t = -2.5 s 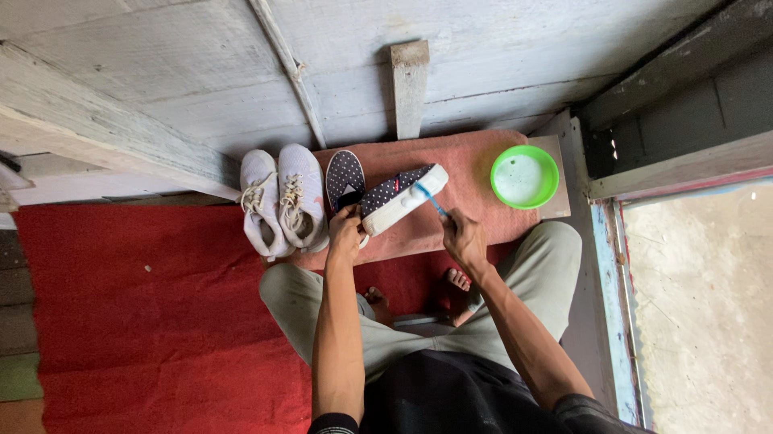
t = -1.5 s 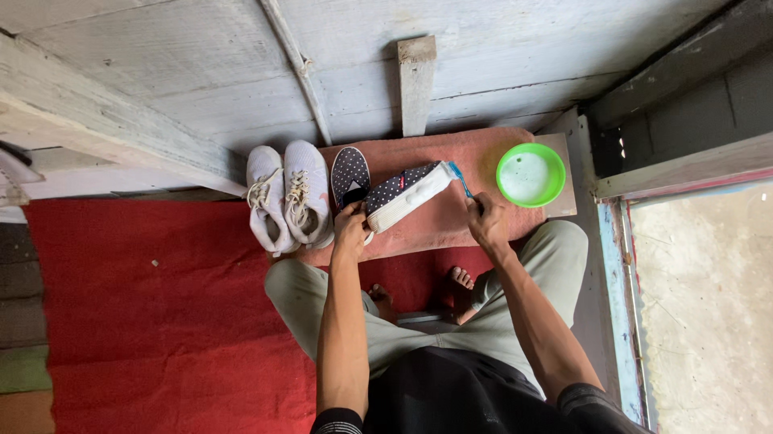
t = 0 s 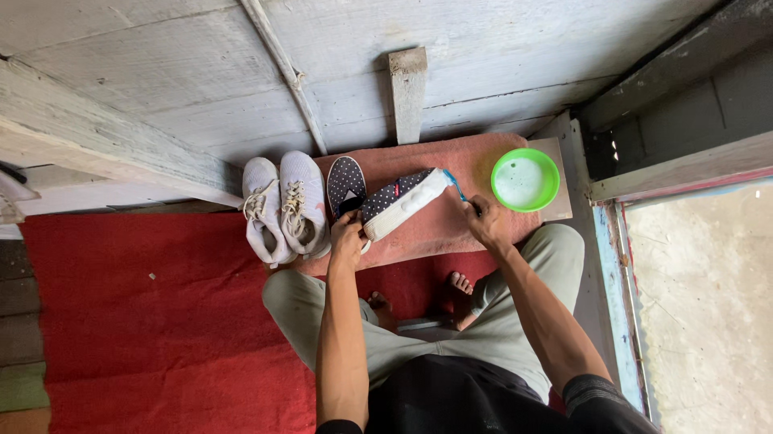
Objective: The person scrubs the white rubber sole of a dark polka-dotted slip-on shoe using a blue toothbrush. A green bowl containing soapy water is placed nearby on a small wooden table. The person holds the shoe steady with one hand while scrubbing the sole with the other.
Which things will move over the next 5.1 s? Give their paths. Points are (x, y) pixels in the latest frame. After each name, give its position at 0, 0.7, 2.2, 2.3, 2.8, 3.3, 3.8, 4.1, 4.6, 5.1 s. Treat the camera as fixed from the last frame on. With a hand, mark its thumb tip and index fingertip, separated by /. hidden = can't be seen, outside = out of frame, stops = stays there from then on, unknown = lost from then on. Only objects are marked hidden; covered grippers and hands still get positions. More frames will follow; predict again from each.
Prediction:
blue toothbrush: (460, 192) (455, 198) (435, 210) (435, 210) (432, 209) (446, 200) (429, 214) (441, 206) (441, 204) (429, 213)
right hand: (462, 205)/(465, 208) (460, 210)/(460, 213) (444, 224)/(446, 227) (444, 224)/(447, 228) (440, 223)/(444, 228) (452, 215)/(455, 221) (441, 223)/(444, 229) (445, 220)/(447, 224) (448, 219)/(449, 224) (438, 228)/(443, 233)

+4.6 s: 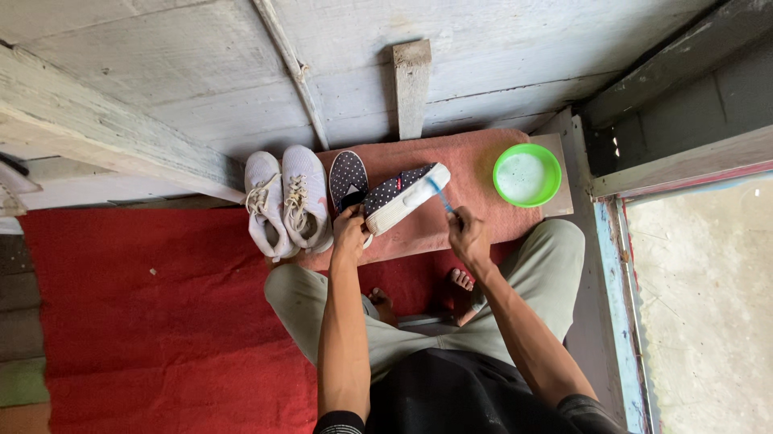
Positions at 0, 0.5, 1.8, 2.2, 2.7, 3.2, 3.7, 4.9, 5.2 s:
blue toothbrush: (443, 199) (432, 207) (448, 201) (436, 206) (416, 218) (448, 199) (424, 215) (418, 216) (443, 202)
right hand: (450, 214)/(451, 219) (441, 223)/(445, 228) (452, 214)/(454, 222) (442, 220)/(448, 227) (427, 232)/(432, 238) (453, 218)/(454, 223) (435, 230)/(437, 234) (427, 234)/(429, 238) (448, 218)/(449, 222)

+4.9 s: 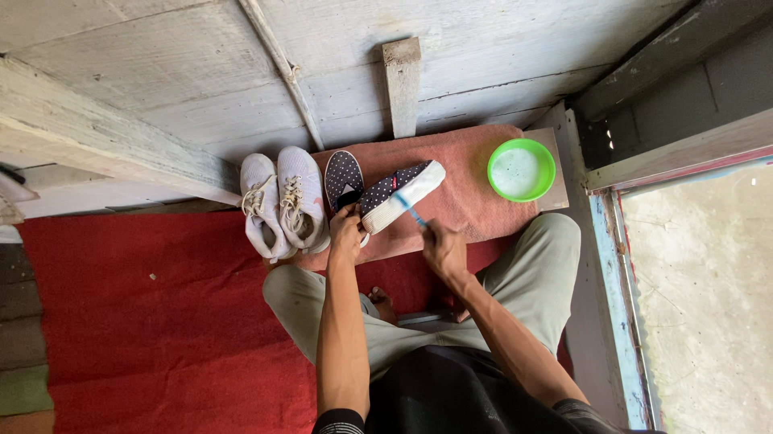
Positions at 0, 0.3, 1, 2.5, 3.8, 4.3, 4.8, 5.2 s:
blue toothbrush: (414, 213) (439, 199) (433, 205) (391, 235) (418, 213) (426, 208) stops
right hand: (423, 231)/(425, 235) (444, 215)/(444, 219) (439, 221)/(441, 227) (402, 250)/(406, 253) (426, 229)/(429, 234) (433, 223)/(436, 228) (439, 222)/(443, 228) (438, 219)/(443, 224)

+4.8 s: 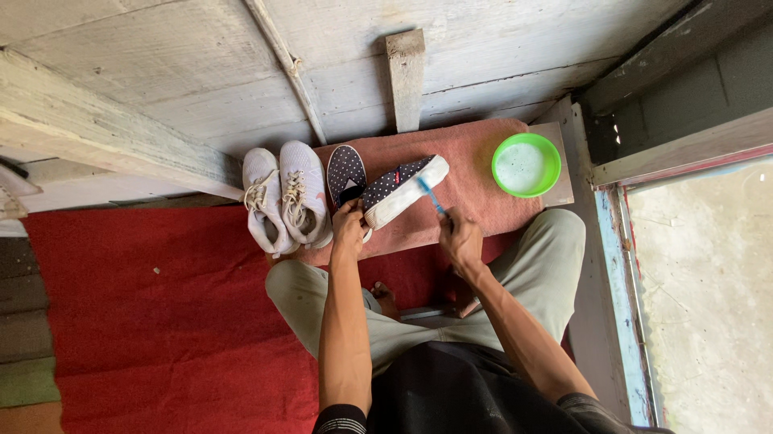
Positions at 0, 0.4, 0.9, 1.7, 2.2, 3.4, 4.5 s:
blue toothbrush: (435, 200) (433, 200) (449, 192) (444, 189) (453, 177) stops
right hand: (442, 216)/(445, 222) (441, 213)/(445, 218) (454, 206)/(457, 210) (451, 201)/(452, 204) (459, 188)/(461, 194) (464, 192)/(465, 196) (460, 197)/(462, 201)

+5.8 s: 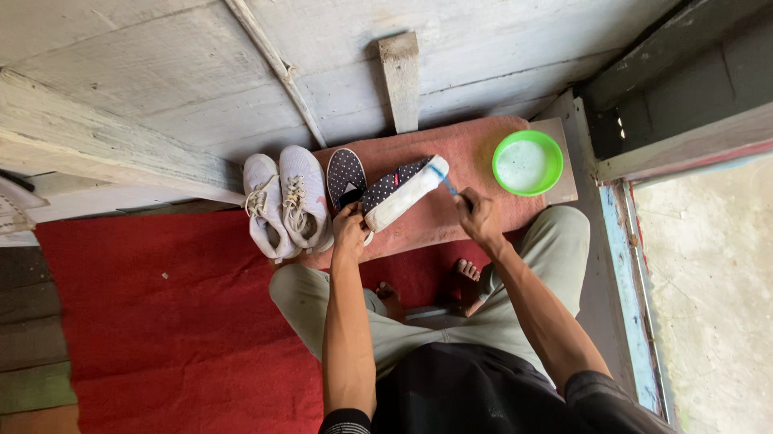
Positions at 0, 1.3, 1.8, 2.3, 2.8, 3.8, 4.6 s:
blue toothbrush: (449, 186) (448, 193) (429, 209) (450, 185) (454, 179) (460, 175) (451, 181)
right hand: (456, 197)/(458, 202) (442, 205)/(437, 213) (422, 225)/(419, 236) (455, 199)/(457, 201) (461, 195)/(462, 199) (465, 191)/(466, 196) (463, 196)/(464, 203)

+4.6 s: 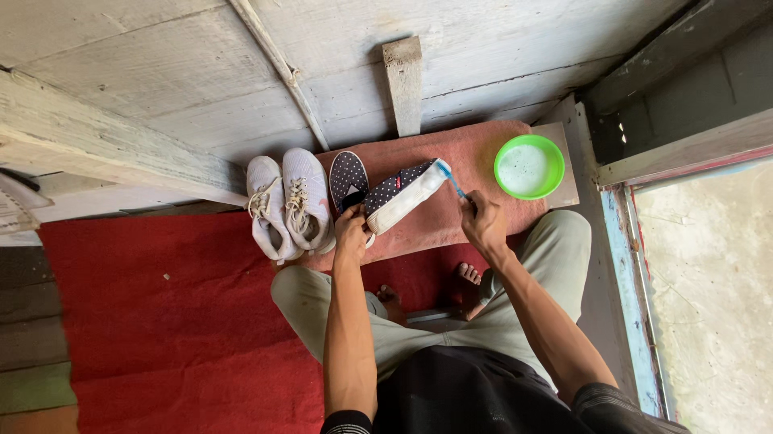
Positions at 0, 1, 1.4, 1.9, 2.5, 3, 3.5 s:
blue toothbrush: (453, 183) (447, 189) (430, 202) (440, 195) (414, 216) (410, 216) (396, 224)
right hand: (465, 198)/(466, 205) (454, 204)/(458, 209) (440, 215)/(445, 222) (447, 209)/(450, 216) (420, 234)/(425, 241) (418, 234)/(421, 240) (406, 242)/(411, 248)

